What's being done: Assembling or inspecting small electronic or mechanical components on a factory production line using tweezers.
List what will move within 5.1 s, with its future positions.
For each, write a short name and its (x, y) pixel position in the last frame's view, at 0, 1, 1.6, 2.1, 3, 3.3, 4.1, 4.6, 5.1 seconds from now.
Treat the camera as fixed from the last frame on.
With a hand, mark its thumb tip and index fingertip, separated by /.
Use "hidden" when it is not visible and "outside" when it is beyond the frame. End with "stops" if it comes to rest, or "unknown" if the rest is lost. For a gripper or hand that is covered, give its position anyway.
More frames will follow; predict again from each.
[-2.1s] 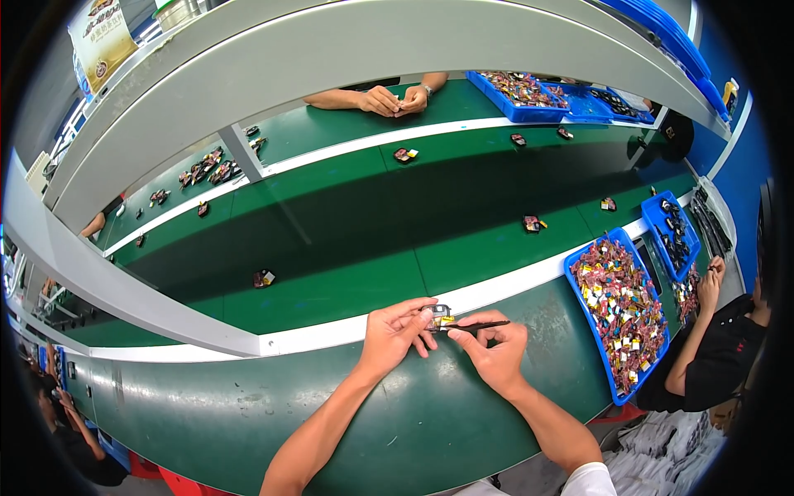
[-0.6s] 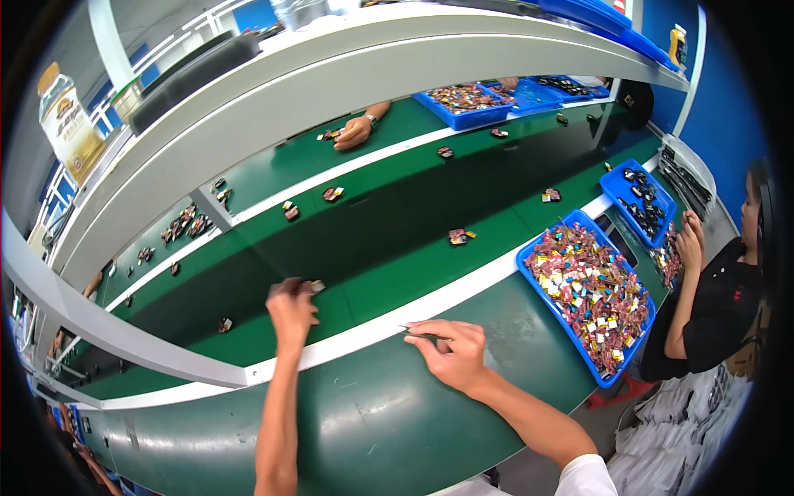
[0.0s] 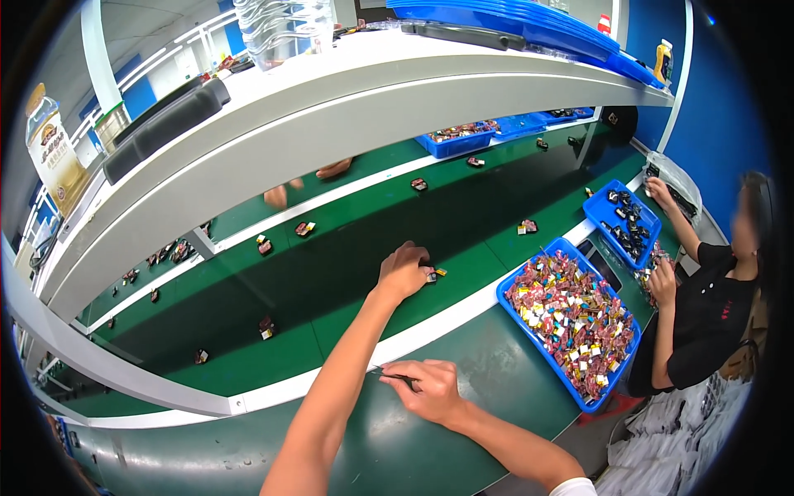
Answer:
black tweezers: (402, 378) (406, 361) (421, 351) (422, 352) (421, 355) (417, 360) stops
small black electronic module with wires: (429, 274) (344, 365) (345, 365) stops
left hand: (428, 267)/(424, 262) (356, 348)/(361, 342) (369, 359)/(374, 350) stops
right hand: (390, 375)/(392, 373) (395, 366)/(404, 364) (407, 360)/(414, 349) (405, 361)/(412, 352) (403, 365)/(407, 355) stops

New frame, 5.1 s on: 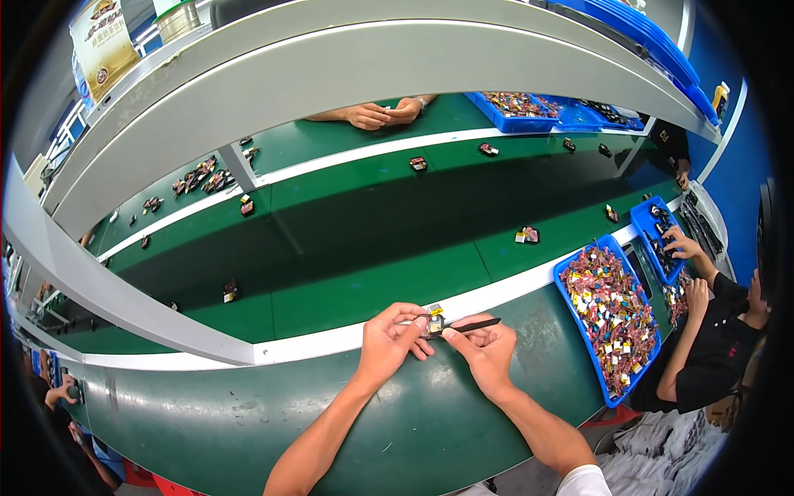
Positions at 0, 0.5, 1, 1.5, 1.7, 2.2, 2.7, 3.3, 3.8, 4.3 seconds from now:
black tweezers: (468, 327) (462, 333) (464, 340) (460, 347) (459, 347) (459, 346) (453, 342) (462, 332) (462, 329) (461, 326)
small black electronic module with wires: (432, 322) (428, 321) (429, 322) (427, 323) (428, 322) (426, 322) (436, 323) (348, 261) stops
small black electronic module with wires: (528, 236) (528, 236) (528, 236) (528, 236) (528, 236) (528, 236) (528, 236) (528, 236) (523, 243) (470, 274)
left hand: (422, 318)/(426, 313) (419, 316)/(422, 310) (426, 322)/(427, 311) (429, 325)/(424, 312) (430, 325)/(424, 314) (425, 323)/(422, 314) (423, 319)/(420, 312) (400, 240)/(399, 234) (467, 253)/(471, 243) (415, 264)/(413, 262)
right hand: (449, 331)/(456, 325) (445, 336)/(452, 338) (445, 338)/(451, 336) (441, 343)/(446, 344) (442, 342)/(444, 343) (442, 341)/(444, 340) (440, 340)/(443, 338) (444, 329)/(453, 325) (447, 327)/(456, 322) (448, 327)/(457, 320)

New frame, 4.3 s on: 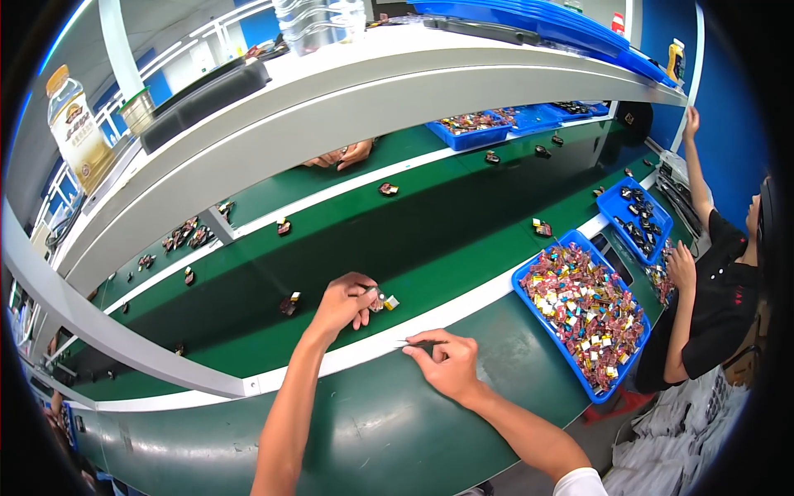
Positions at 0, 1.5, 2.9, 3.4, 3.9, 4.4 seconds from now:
black tweezers: (423, 345) (438, 337) (432, 350) (433, 347) stops
small black electronic module with wires: (376, 300) (377, 350) (388, 345) stops
left hand: (377, 293)/(376, 291) (395, 340)/(396, 338) stops

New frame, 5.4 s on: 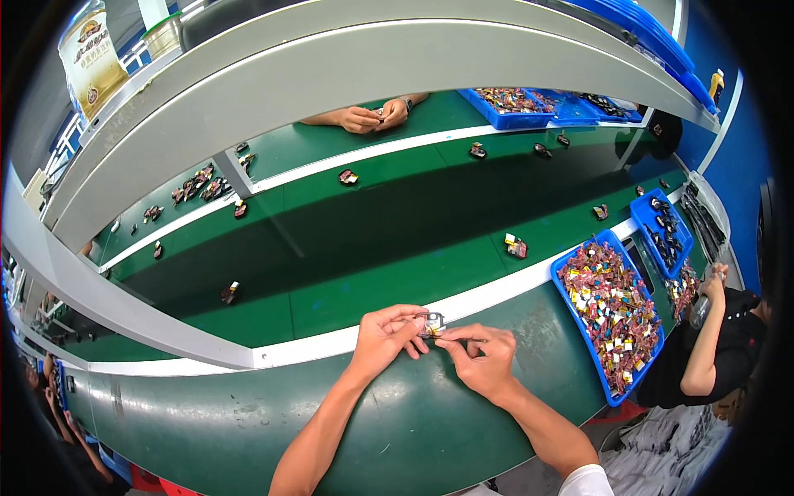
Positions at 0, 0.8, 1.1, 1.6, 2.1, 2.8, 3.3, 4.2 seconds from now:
black tweezers: (463, 342) (468, 330) (463, 329) (529, 281) (525, 281) (471, 322) stops
small black electronic module with wires: (431, 325) (337, 271) (303, 274) stops
small black electronic module with wires: (516, 247) (516, 247) (516, 247) (520, 253) (502, 252) (423, 332) (407, 330) (411, 328)
left hand: (423, 322)/(428, 312) (345, 272)/(340, 269) (388, 251)/(385, 250) (476, 257)/(474, 265) (470, 243)/(464, 254) (420, 317)/(422, 316) (423, 319)/(425, 317) (425, 322)/(425, 313)
right hand: (442, 338)/(448, 335) (449, 328)/(457, 324) (450, 325)/(458, 321) (517, 280)/(526, 277) (510, 281)/(520, 275) (451, 328)/(458, 322) stops

